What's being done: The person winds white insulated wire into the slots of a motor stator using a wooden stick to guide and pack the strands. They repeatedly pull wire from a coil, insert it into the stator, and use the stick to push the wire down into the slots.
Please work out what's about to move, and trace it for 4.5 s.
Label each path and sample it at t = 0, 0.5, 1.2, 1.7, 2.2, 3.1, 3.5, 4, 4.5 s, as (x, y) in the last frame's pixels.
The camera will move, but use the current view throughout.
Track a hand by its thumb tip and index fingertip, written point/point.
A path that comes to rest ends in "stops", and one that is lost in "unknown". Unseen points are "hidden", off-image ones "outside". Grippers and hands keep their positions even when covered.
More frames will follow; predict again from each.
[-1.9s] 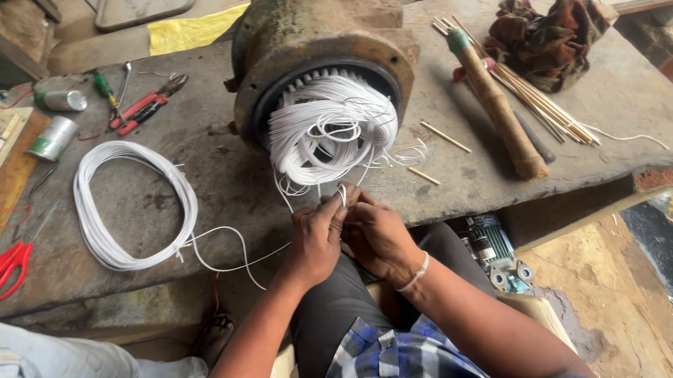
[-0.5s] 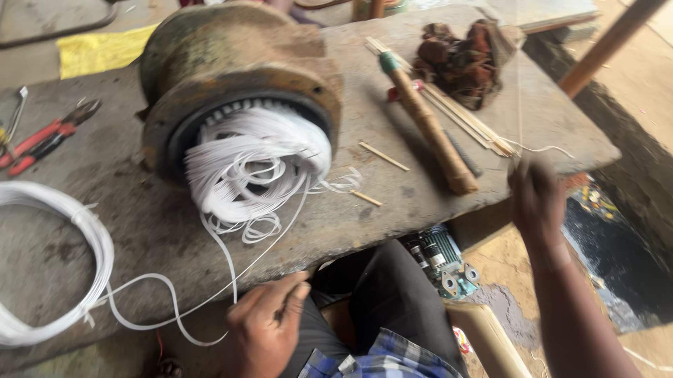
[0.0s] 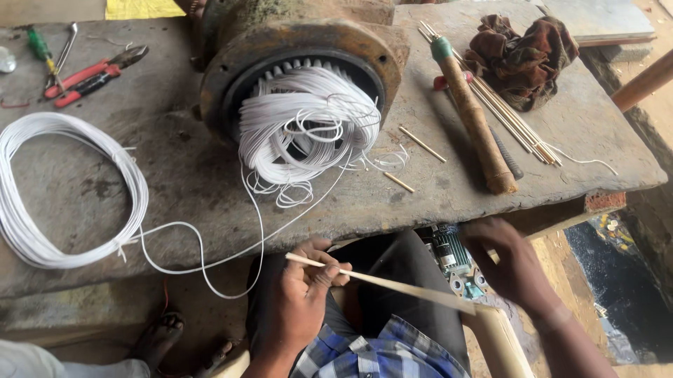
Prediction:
long thin wooden stick: (379, 281) (378, 314) (381, 304) (384, 291) (387, 249) (366, 271) (359, 278) (306, 276) (301, 267)
short wooden wedge stick: (399, 182) (365, 219) (326, 254) (331, 241) (304, 151) hidden hidden hidden hidden
left hand: (335, 266)/(331, 245) (341, 267)/(338, 237) (326, 252)/(319, 233) (325, 238)/(319, 218) (269, 189)/(290, 156) (272, 173)/(284, 151) (280, 228)/(281, 222) (313, 267)/(293, 233) (310, 272)/(303, 231)
right hand: (465, 246)/(461, 236) (385, 230)/(377, 224) (338, 269)/(331, 249) (338, 265)/(333, 228) (324, 178)/(317, 157) (291, 151)/(291, 141) (279, 149)/(288, 149) (279, 155)/(281, 133) (279, 160)/(282, 136)

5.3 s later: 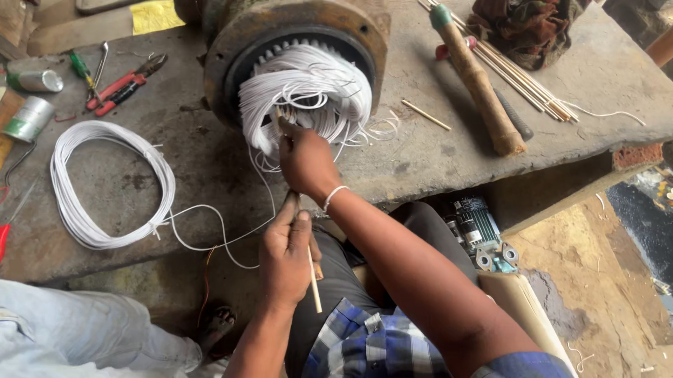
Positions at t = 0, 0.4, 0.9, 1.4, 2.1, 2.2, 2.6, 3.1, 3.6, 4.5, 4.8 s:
long thin wooden stick: (302, 215) (293, 206) (337, 201) (343, 209) (354, 223) (354, 224) (336, 226) (328, 209) (464, 130) (421, 256) (419, 271)
short wooden stick: (426, 114) (426, 114) (426, 114) (426, 114) (426, 114) (426, 114) (426, 114) (426, 114) (424, 111) (371, 236) (372, 239)
left hand: (307, 213)/(302, 184) (298, 203)/(294, 176) (328, 243)/(316, 208) (344, 253)/(342, 235) (340, 255)/(342, 246) (340, 256)/(343, 247) (342, 258)/(343, 248) (338, 258)/(347, 249) (352, 261)/(354, 255) (366, 219)/(372, 213) (368, 220)/(372, 215)
right hand: (284, 139)/(280, 120) (280, 133)/(275, 111) (291, 129)/(297, 140) (314, 108)/(312, 102) (301, 154)/(300, 133) (299, 154)/(299, 133) (292, 140)/(295, 125) (288, 120)/(294, 107) (441, 119)/(446, 113) (401, 232)/(387, 214) (387, 240)/(383, 217)

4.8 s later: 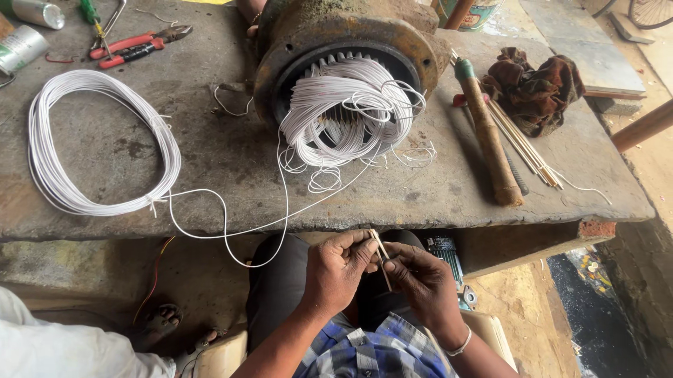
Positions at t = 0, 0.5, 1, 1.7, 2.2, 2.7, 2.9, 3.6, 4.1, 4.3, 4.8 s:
long thin wooden stick: (412, 302) (421, 279) (426, 238) hidden hidden hidden (390, 163) hidden hidden hidden (390, 181)
short wooden stick: (382, 264) (395, 223) hidden hidden hidden (397, 117) (396, 117) (395, 117) (399, 118) (400, 116) hidden
white wire winding bundle: (347, 113) (347, 113) (353, 108) (356, 109) (371, 105) (356, 105) (359, 104) (349, 103) (353, 102) (351, 102) (351, 109)
left hand: (376, 243)/(378, 239) (393, 229)/(394, 226) (387, 158)/(384, 133) (396, 153)/(392, 125) (398, 166)/(398, 156) (401, 161)/(393, 117) (396, 154)/(389, 113) (397, 152)/(389, 111) (395, 150)/(387, 108) (398, 152)/(389, 111) (395, 135)/(385, 129)
right hand: (386, 266)/(383, 243) (401, 263)/(404, 231) (419, 235)/(417, 209) (399, 148)/(397, 118) (400, 141)/(409, 128) (411, 165)/(403, 129) (396, 157)/(393, 129) (393, 178)/(396, 142) (398, 170)/(390, 140) (399, 165)/(391, 138) (389, 199)/(390, 165)

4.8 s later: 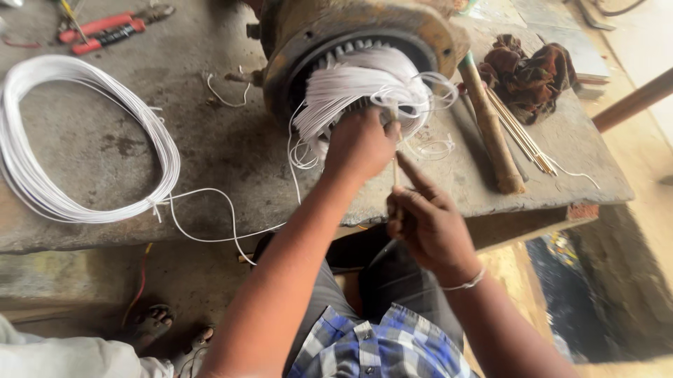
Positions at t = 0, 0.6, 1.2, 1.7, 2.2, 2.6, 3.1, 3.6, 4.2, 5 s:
long thin wooden stick: (395, 173) (369, 170) (356, 159) (351, 153) (307, 158) (306, 145) (309, 136) (314, 137) (326, 147) (386, 171)
left hand: (398, 125)/(387, 119) (376, 114)/(368, 116) (356, 111)/(352, 106) (356, 109)/(352, 108) (357, 151)/(363, 141) (378, 140)/(373, 137) (374, 126)/(373, 131) (381, 122)/(360, 111) (376, 113)/(366, 116) (346, 110)/(342, 113)
right hand: (400, 191)/(396, 156) (395, 239)/(395, 207) (401, 242)/(403, 212) (399, 244)/(400, 212) (396, 250)/(393, 221) (397, 249)/(395, 221) (397, 250)/(396, 222) (397, 250)/(393, 225) (395, 255)/(390, 231) (395, 257)/(392, 234)

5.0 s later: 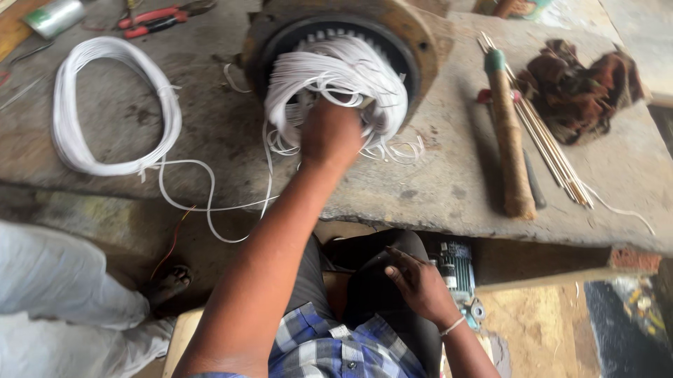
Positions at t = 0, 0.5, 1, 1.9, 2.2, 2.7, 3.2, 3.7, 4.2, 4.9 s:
long thin wooden stick: (378, 177) (415, 200) (440, 162) (454, 158) stops
short wooden stick: hidden (425, 205) (427, 191) (430, 166) stops
left hand: (351, 109)/(348, 112) (411, 204)/(402, 203) (454, 128)/(436, 101) (333, 142)/(335, 137) (345, 143)/(342, 147) (337, 151)/(339, 152) (342, 117)/(343, 111) (334, 146)/(341, 128) (334, 143)/(339, 136) (329, 159)/(355, 124)
right hand: (386, 270)/(390, 246) (379, 274)/(381, 258) (378, 273)/(379, 253) (351, 158)/(350, 128) (362, 150)/(361, 148) (345, 161)/(345, 142) (350, 176)/(350, 147) (357, 152)/(358, 136) (367, 151)/(367, 142) (360, 145)/(363, 142)

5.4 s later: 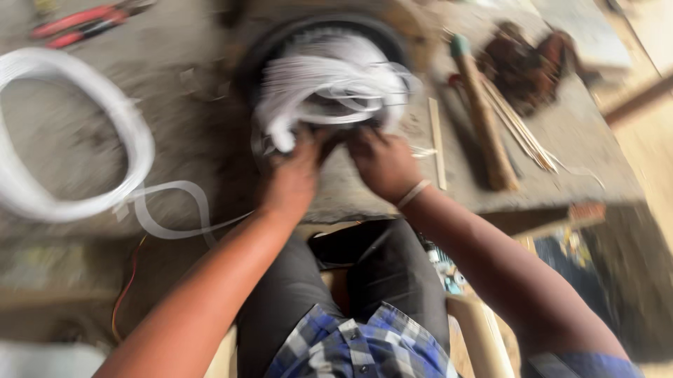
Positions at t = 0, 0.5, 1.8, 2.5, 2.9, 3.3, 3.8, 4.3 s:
long thin wooden stick: (437, 144) (437, 144) (437, 144) (437, 144) (437, 144) (437, 144) (444, 129) (440, 151)
white wire winding bundle: (331, 92) (332, 85) (331, 88) (319, 98) (315, 103) (327, 103) stops
left hand: (298, 171)/(312, 141) (327, 156)/(324, 119) (335, 119)/(333, 117) (347, 95)/(342, 90) (355, 102)/(336, 85) (358, 209)/(359, 201) (327, 272)/(333, 263) (328, 264)/(333, 256)
right hand: (349, 148)/(350, 140) (349, 146)/(342, 120) (430, 138)/(428, 117) (467, 26)/(447, 14) (431, 14)/(408, 8) (445, 144)/(443, 144) (440, 126)/(451, 127) (408, 326)/(397, 333)

